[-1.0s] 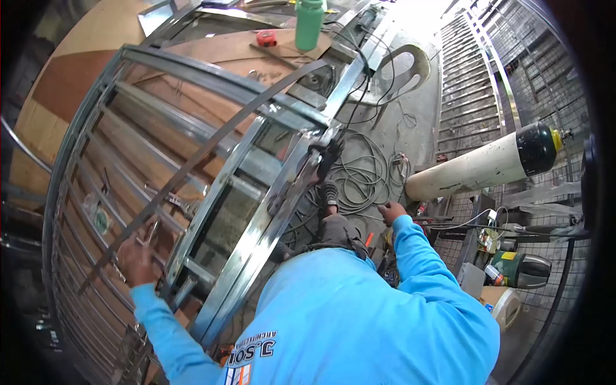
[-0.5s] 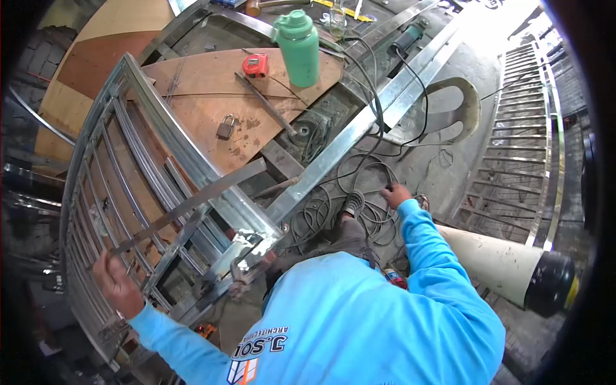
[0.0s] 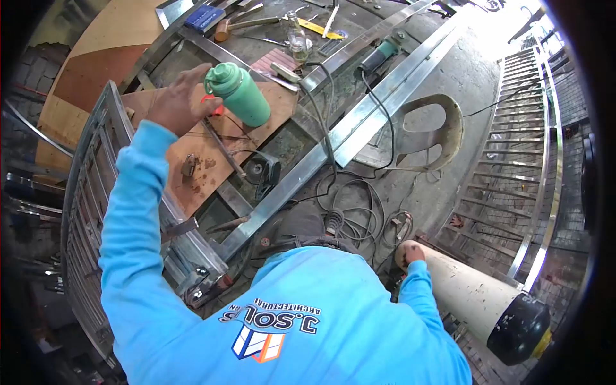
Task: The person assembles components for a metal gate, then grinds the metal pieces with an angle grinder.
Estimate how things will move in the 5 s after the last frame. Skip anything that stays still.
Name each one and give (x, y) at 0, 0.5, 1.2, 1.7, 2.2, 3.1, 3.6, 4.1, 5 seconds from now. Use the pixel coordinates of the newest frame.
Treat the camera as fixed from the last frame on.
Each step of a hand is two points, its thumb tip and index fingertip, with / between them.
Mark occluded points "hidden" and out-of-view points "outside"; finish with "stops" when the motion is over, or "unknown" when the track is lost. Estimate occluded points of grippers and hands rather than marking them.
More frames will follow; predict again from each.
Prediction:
green water bottle: (241, 95) (239, 96) (216, 102) (218, 100) (217, 95) (323, 205) (332, 304) (250, 339) (251, 366)
left hand: (215, 102)/(206, 66) (230, 90)/(230, 60) (212, 83)/(208, 66) (204, 81)/(203, 71) (201, 76)/(205, 63) (393, 231)/(391, 205) (362, 353)/(368, 329) (238, 384)/(220, 363) (139, 342)/(140, 339)
right hand: (405, 243)/(407, 250) (399, 200)/(406, 202) (275, 82)/(283, 65) (274, 77)/(278, 59) (287, 78)/(292, 66) (366, 250)/(388, 200) (360, 330)/(372, 297) (269, 357)/(255, 339) outside/(220, 361)

